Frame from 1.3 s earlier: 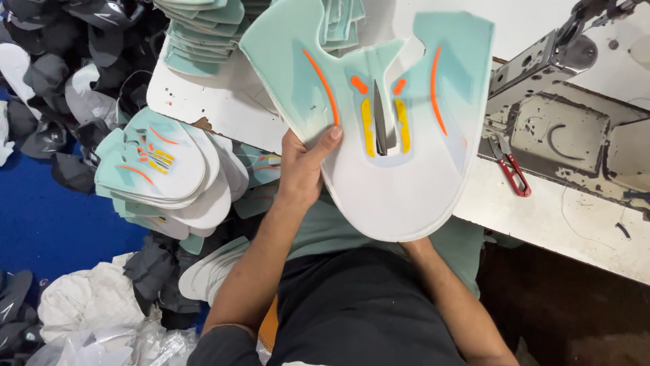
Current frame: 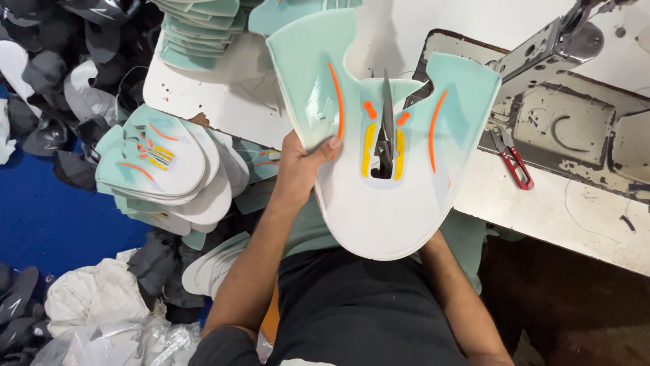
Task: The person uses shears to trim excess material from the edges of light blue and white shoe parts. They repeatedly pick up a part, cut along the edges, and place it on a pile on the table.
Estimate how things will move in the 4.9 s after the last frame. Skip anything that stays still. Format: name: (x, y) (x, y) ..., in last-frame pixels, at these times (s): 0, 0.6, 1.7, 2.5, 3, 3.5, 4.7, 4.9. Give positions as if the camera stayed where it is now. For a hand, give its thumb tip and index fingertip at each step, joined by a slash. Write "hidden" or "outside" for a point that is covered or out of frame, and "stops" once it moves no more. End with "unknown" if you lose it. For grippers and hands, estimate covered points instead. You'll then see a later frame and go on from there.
mint and white shoe upper: (384, 150) (391, 148) (383, 150) (353, 182) (367, 179) (356, 180) (23, 108) (122, 150)
large black-handled shears: (386, 150) (392, 146) (387, 150) (369, 150) (376, 160) (376, 153) (369, 149) (370, 149)
left hand: (338, 140)/(336, 145) (347, 139)/(348, 136) (335, 137)/(332, 136) (310, 159)/(310, 154) (323, 151)/(323, 147) (317, 150)/(317, 140) (13, 150)/outside (101, 192)/(74, 210)
right hand: (395, 217)/(396, 203) (397, 218)/(399, 199) (367, 207)/(373, 174) (388, 210)/(390, 179) (388, 207)/(387, 181) (391, 211)/(395, 180) (362, 181)/(364, 190) (363, 181)/(365, 191)

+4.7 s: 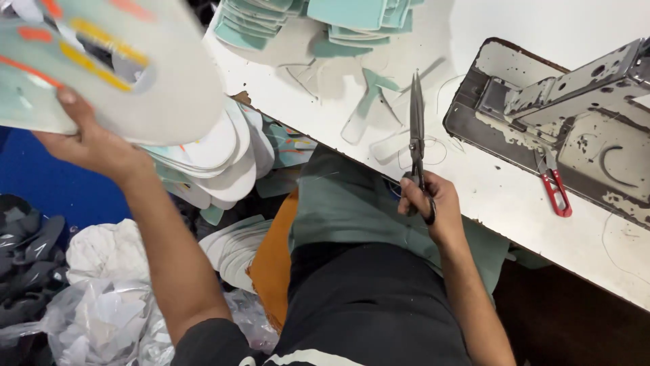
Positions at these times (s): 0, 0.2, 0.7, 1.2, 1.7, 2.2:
mint and white shoe upper: (102, 56) (170, 112) (202, 129) stops
large black-handled shears: (416, 148) (417, 149) (434, 157) (412, 156) (403, 134) (430, 157)
mint and white shoe upper: (350, 10) (350, 10) (350, 10) (361, 11) (378, 12) (415, 50)
left hand: (81, 96)/(60, 89) (144, 150)/(117, 163) unknown
right hand: (403, 180)/(402, 189) (405, 181)/(403, 191) (419, 187)/(416, 196) (405, 188)/(402, 201) (393, 196)/(391, 208) (400, 210)/(400, 183)

